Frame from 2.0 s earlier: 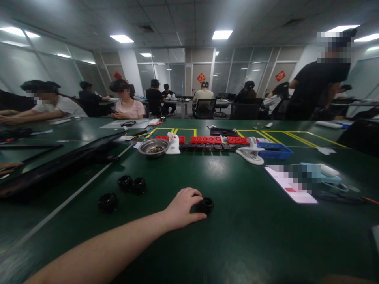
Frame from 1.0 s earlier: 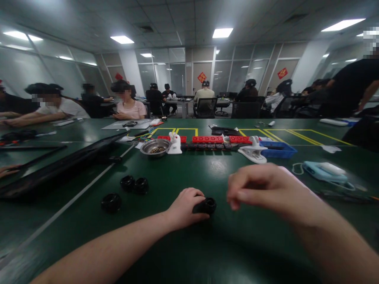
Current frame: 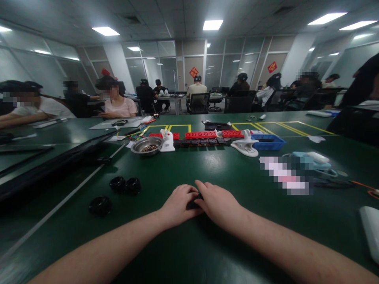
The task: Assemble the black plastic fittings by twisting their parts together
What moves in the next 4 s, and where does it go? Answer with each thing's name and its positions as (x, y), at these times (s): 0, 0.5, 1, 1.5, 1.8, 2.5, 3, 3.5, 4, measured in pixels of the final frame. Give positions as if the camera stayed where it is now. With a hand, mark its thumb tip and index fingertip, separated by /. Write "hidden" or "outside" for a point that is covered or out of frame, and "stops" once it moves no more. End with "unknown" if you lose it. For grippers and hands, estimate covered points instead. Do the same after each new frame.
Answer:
right hand: (200, 200)/(195, 185) (196, 198)/(195, 192) (200, 202)/(196, 194) (202, 202)/(193, 192) (196, 204)/(193, 186) (197, 200)/(197, 191) (197, 201)/(195, 188) stops

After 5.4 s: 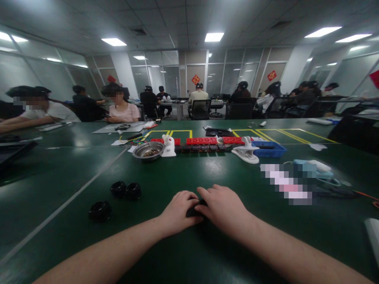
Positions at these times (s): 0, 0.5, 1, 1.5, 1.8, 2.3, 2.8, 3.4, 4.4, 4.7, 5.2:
right hand: (199, 205)/(200, 198) (199, 208)/(197, 196) (199, 210)/(198, 197) (196, 207)/(197, 198) (202, 211)/(194, 200) (205, 210)/(197, 202) (197, 211)/(194, 198) (199, 215)/(193, 208) (202, 214)/(190, 199) (195, 211)/(193, 196) (194, 209)/(196, 200)

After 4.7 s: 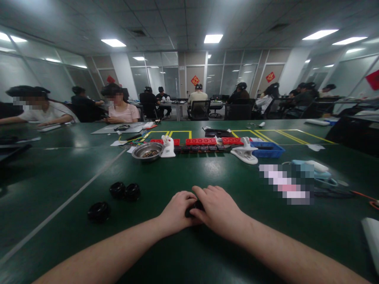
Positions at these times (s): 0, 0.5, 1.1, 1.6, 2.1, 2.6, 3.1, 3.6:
right hand: (194, 211)/(193, 196) (193, 209)/(195, 200) (198, 211)/(194, 204) (198, 210)/(197, 204) (197, 211)/(196, 201) (196, 211)/(195, 201) (199, 209)/(195, 203) (200, 215)/(193, 207)

